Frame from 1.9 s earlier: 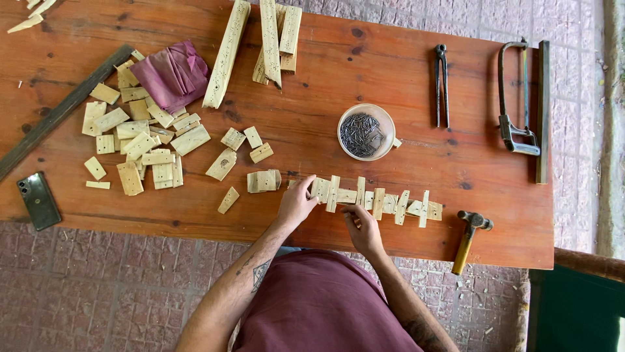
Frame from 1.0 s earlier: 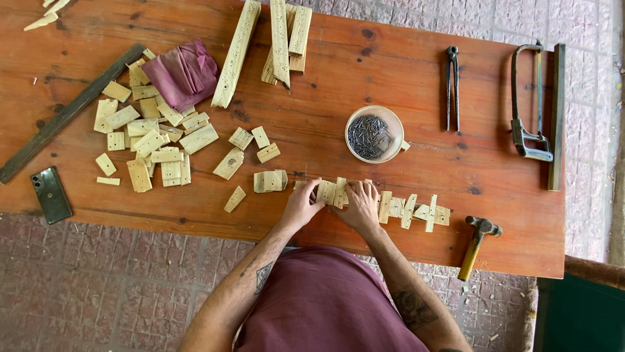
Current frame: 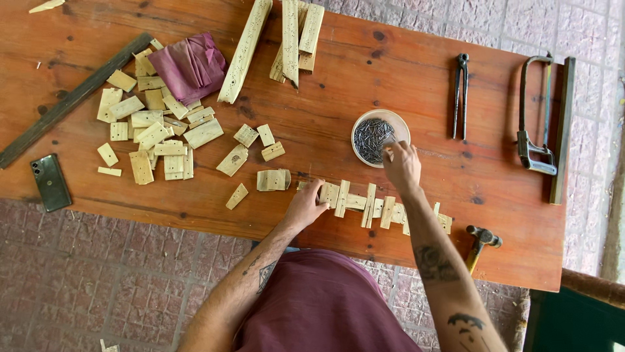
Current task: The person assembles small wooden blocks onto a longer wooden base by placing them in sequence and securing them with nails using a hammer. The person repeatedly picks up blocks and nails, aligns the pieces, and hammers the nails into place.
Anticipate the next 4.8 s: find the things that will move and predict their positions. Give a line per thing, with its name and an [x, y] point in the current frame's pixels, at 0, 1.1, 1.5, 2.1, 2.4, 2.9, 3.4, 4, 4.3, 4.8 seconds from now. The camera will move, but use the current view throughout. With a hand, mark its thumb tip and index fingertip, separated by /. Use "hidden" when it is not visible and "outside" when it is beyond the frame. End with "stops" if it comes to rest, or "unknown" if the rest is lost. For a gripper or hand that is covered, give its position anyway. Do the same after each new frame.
hammer with yellow handle: [477, 249] [477, 249] [477, 249] [477, 249] [477, 249] [477, 249] [477, 249] [477, 250] [489, 238] [362, 209]
right hand: [384, 153]/[385, 148] [333, 190]/[331, 185] [330, 195]/[328, 192] [332, 194]/[330, 192] [330, 196]/[329, 195] [334, 197]/[328, 194] [419, 196]/[422, 186] [467, 251]/[480, 258] [477, 236]/[485, 246] [364, 220]/[366, 214]

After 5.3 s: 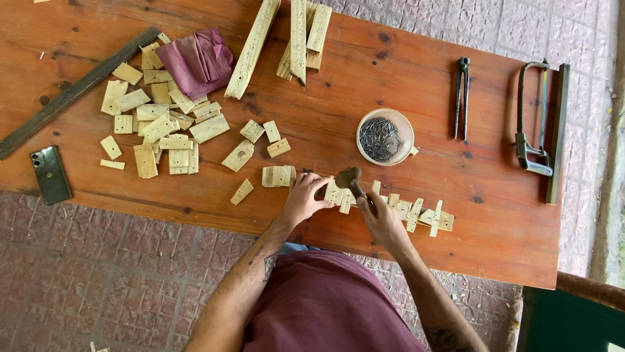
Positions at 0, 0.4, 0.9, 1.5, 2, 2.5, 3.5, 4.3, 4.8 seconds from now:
hammer with yellow handle: [359, 194] [352, 199] [357, 193] [404, 198] [483, 250] [479, 252] [456, 252] stops
wide tan wooden block: [145, 161] [145, 161] [145, 161] [145, 161] [145, 161] [145, 161] [145, 161] [137, 173] [123, 169]
small pale block with two holes: hidden hidden hidden hidden hidden hidden hidden [143, 145] [123, 134]
left hand: [333, 205]/[332, 177] [334, 206]/[333, 177] [334, 205]/[332, 176] [335, 205]/[330, 165] [231, 184]/[236, 173] [246, 184]/[243, 179] [122, 165]/[123, 154] [156, 161]/[142, 143] [160, 159]/[151, 149]
right hand: [358, 202]/[360, 206] [352, 209]/[352, 215] [358, 201]/[355, 209] [405, 208]/[396, 211] [473, 252]/[481, 257] [469, 253]/[475, 259] [257, 217]/[267, 219] [250, 217]/[263, 220] [249, 217]/[262, 219]

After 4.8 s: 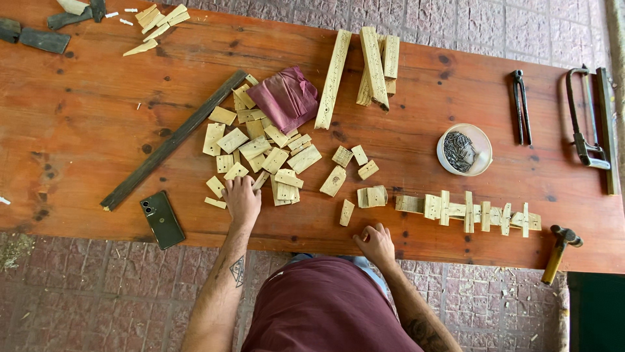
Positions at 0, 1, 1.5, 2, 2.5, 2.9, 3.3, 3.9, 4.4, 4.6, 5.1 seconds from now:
long pale wooden block: [275, 160] [275, 160] [275, 160] [285, 178] stops
greyish wooden block: hidden [255, 147] [255, 147] [255, 147] [255, 147] [255, 147] [255, 147] [254, 147] [258, 148] [264, 158] [272, 162]
left hand: [259, 192]/[253, 184] [286, 188]/[273, 169] [287, 176]/[275, 163] [309, 195]/[303, 184] [300, 194]/[300, 178] [284, 166]/[287, 155] [261, 149]/[267, 145] [261, 176]/[264, 161] [250, 159]/[252, 137] [262, 170]/[260, 151] [276, 139]/[277, 124]

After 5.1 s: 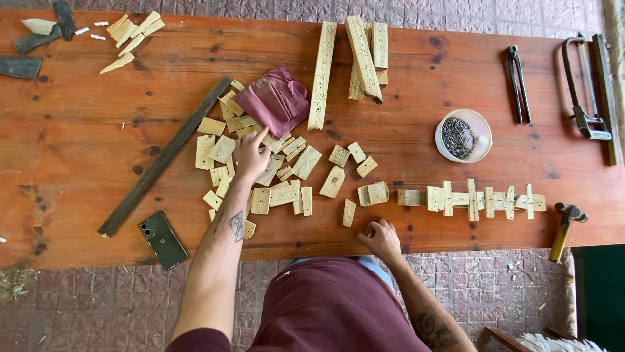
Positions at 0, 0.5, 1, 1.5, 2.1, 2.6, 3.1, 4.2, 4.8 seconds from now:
folded maroon cloth: [273, 101] [289, 77] [295, 81] [281, 61] stops
narrow tan wooden block: hidden hidden hidden hidden [249, 117] [251, 121] [263, 148] [398, 201] [420, 196]
left hand: [269, 146]/[268, 129] [297, 102]/[300, 87] [299, 125]/[303, 116] [249, 92]/[255, 89] [250, 124]/[248, 117] [247, 130]/[252, 121] [262, 154]/[257, 143] [398, 194]/[398, 185] [415, 197]/[411, 180]
right hand: [356, 237]/[368, 236] [355, 237]/[366, 236] [356, 238]/[368, 236] [356, 240]/[369, 238] [353, 238]/[367, 237] [352, 238]/[366, 236] [355, 238]/[367, 236] [367, 236]/[370, 233] [412, 239]/[410, 237]

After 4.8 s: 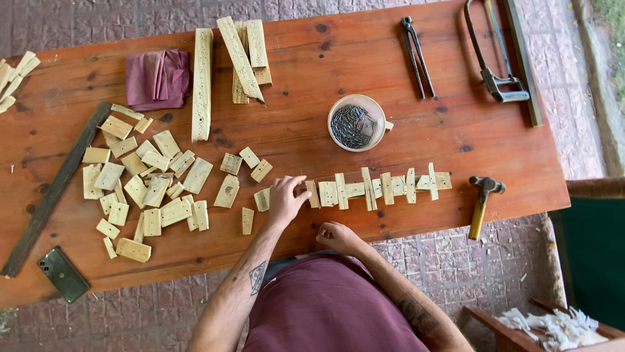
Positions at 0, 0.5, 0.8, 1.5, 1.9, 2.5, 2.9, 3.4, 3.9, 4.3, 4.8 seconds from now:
left hand: [310, 195]/[305, 178] [318, 204]/[311, 178] [316, 204]/[310, 175] [284, 210]/[282, 195] [285, 206]/[287, 195] [286, 210]/[289, 199] [274, 219]/[276, 209] [275, 218]/[276, 209] [301, 200]/[302, 196] [313, 193]/[310, 190] [311, 189]/[309, 185]
right hand: [315, 239]/[318, 236] [331, 239]/[331, 235] [336, 227]/[332, 228] [348, 137]/[350, 132] [350, 134]/[354, 128] [354, 126]/[357, 119] [347, 127]/[349, 125] [348, 126]/[353, 121] [318, 181]/[316, 176] [314, 191]/[314, 184] [317, 210]/[316, 177]

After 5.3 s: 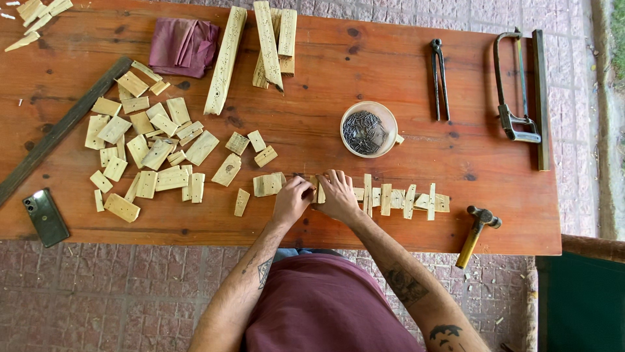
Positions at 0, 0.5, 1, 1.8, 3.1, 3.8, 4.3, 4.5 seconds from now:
hammer with yellow handle: [476, 232] [476, 232] [476, 232] [478, 228] [331, 196] [337, 194] [333, 193] [329, 195]
left hand: [312, 193]/[314, 190] [310, 193]/[312, 191] [309, 194]/[313, 191] [314, 190]/[315, 189] [314, 189]/[313, 188] [317, 203]/[313, 173] stops
right hand: [313, 209]/[317, 179] [314, 209]/[317, 178] [315, 209]/[319, 177] [463, 239]/[479, 239] [330, 208]/[342, 220] [337, 206]/[345, 218] [333, 206]/[342, 217] [331, 208]/[341, 219]

